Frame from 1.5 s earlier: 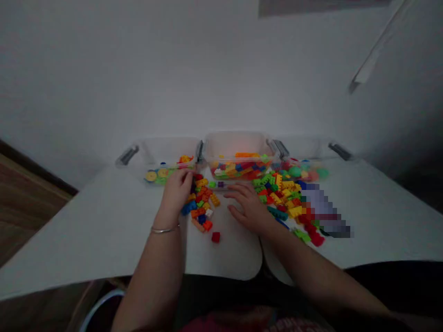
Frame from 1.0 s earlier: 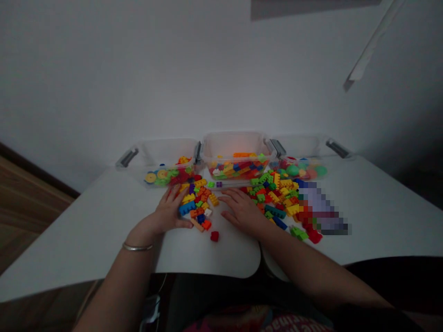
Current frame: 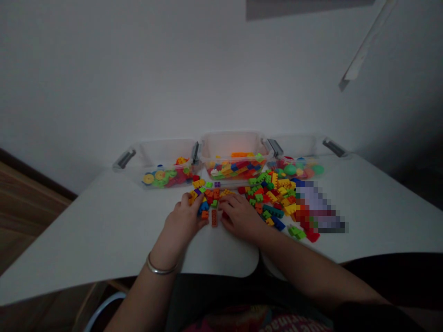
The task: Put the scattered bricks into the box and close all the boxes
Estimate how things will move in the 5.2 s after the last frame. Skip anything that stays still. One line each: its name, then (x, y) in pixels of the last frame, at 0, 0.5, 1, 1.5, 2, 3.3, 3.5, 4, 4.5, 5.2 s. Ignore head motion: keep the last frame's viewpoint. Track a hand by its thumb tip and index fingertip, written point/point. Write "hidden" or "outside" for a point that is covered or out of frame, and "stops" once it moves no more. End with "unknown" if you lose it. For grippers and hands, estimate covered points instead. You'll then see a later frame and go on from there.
pile of colorful toy bricks: (211, 199) (222, 199) (234, 199) (233, 200) (224, 206) (237, 206) stops
left hand: (204, 218)/(202, 196) (213, 211)/(211, 190) (229, 203)/(235, 195) (229, 203)/(234, 197) (220, 198)/(227, 193) stops
right hand: (222, 216)/(219, 209) (252, 215)/(255, 193) (245, 207)/(247, 190) (235, 205)/(236, 193) (225, 200)/(225, 189) (259, 204)/(259, 191) (279, 214)/(289, 198) (265, 207)/(268, 193) (261, 199)/(262, 187) (265, 205)/(271, 188)

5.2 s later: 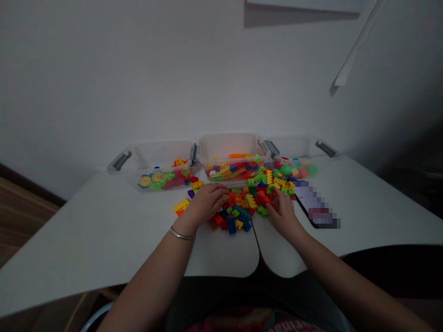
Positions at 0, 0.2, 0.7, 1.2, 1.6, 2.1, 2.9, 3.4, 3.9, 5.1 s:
small yellow brick: hidden hidden hidden hidden hidden hidden hidden hidden (243, 176) (253, 148)
small yellow brick: hidden hidden hidden hidden hidden hidden hidden hidden (234, 183) (215, 165)
left hand: (226, 198)/(230, 195) (227, 198)/(230, 195) (225, 199)/(230, 195) (226, 199)/(229, 195) (227, 200)/(230, 196) (226, 200)/(231, 196) (232, 203)/(235, 198) (248, 198)/(251, 194) (239, 187)/(239, 178) (216, 166)/(212, 164)
right hand: (266, 204)/(271, 188) (261, 202)/(268, 183) (279, 187)/(284, 176) (273, 190)/(276, 179) (269, 192)/(270, 181) (277, 193)/(276, 182) (267, 194)/(266, 190) (270, 189)/(273, 187) (238, 178)/(247, 175) (253, 149)/(249, 146)

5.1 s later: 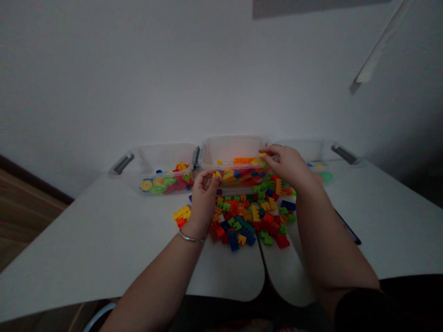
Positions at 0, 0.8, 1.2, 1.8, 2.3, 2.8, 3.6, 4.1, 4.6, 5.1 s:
small yellow brick: (217, 175) (230, 183) (230, 182) (265, 156) hidden hidden hidden hidden hidden hidden
small orange brick: hidden hidden hidden hidden hidden hidden (235, 175) (268, 153) hidden hidden
left hand: (219, 176)/(215, 173) (227, 180)/(226, 175) (228, 178)/(226, 175) (234, 189)/(234, 187) (240, 213)/(241, 204) (241, 199)/(240, 192) (232, 186)/(229, 176) (234, 195)/(238, 192) (248, 216)/(248, 209) (245, 211)/(245, 212)
right hand: (262, 157)/(258, 153) (235, 184)/(225, 175) (231, 187)/(222, 183) (268, 157)/(262, 154) (250, 174)/(251, 168) (256, 159)/(250, 155) (234, 177)/(235, 171) (268, 156)/(267, 152) (253, 165)/(254, 172) (258, 156)/(254, 157)

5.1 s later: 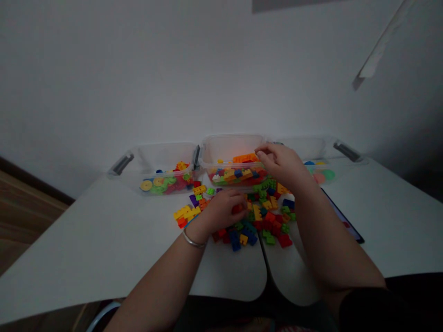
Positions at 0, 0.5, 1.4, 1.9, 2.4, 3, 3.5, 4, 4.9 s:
small yellow brick: hidden (231, 173) (262, 151) hidden hidden hidden hidden hidden hidden
long yellow brick: hidden hidden (243, 209) (243, 209) (244, 209) (244, 199) (234, 184) (254, 158) hidden
left hand: (246, 210)/(246, 212) (233, 185)/(228, 173) (231, 189)/(236, 184) (240, 204)/(244, 199) (241, 209)/(243, 202) (235, 197)/(236, 197) (226, 186)/(226, 188) (226, 186)/(228, 179) (232, 191)/(237, 190)
right hand: (259, 154)/(255, 155) (231, 178)/(233, 178) (264, 153)/(259, 149) (251, 163)/(256, 172) (255, 155)/(251, 162) (246, 169)/(242, 171) (235, 188)/(230, 180) (255, 164)/(253, 157) (246, 165)/(248, 165)

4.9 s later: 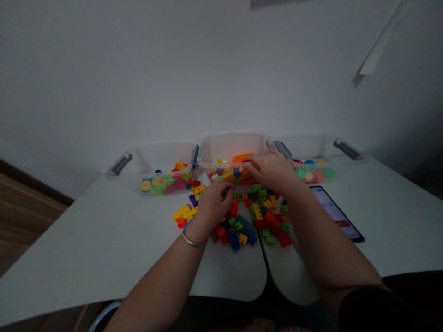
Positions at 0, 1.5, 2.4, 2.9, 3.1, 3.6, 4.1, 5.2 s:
red brick: (233, 207) (238, 196) (263, 155) (267, 161) hidden hidden hidden hidden
long orange-red brick: hidden hidden hidden hidden hidden hidden (237, 187) (248, 161)
left hand: (230, 191)/(235, 190) (232, 191)/(236, 191) (226, 189)/(229, 187) (235, 205)/(235, 202) (235, 205)/(235, 201) (235, 207)/(234, 202) (235, 192)/(233, 185) (229, 189)/(234, 175)
right hand: (244, 165)/(246, 164) (244, 194)/(240, 191) (262, 160)/(252, 158) (260, 162)/(258, 162) (250, 166)/(256, 163) (254, 158)/(254, 159) (250, 162)/(246, 164) (254, 164)/(244, 156)

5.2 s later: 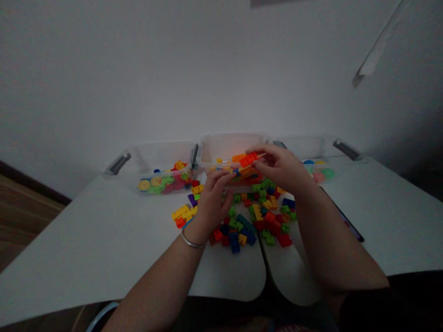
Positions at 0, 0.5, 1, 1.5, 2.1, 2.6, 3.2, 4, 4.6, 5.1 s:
long orange-red brick: (248, 160) (267, 163) hidden hidden hidden hidden hidden hidden hidden hidden
light green brick: hidden hidden hidden hidden (226, 199) (230, 182) (263, 146) hidden hidden (258, 164)
left hand: (229, 188)/(235, 174) (230, 193)/(233, 190) (234, 200)/(234, 200) (231, 211)/(232, 201) (232, 201)/(233, 200) (228, 187)/(227, 171) (226, 187)/(230, 180) (228, 199)/(229, 194) (225, 204)/(228, 194) (222, 199)/(225, 196)
right hand: (255, 163)/(245, 155) (274, 159)/(261, 158) (251, 167)/(252, 162) (258, 163)/(255, 153) (249, 168)/(242, 167) (233, 181)/(227, 176) (265, 151)/(257, 142) (257, 159)/(255, 164) (259, 155)/(255, 152) (239, 188)/(238, 188)

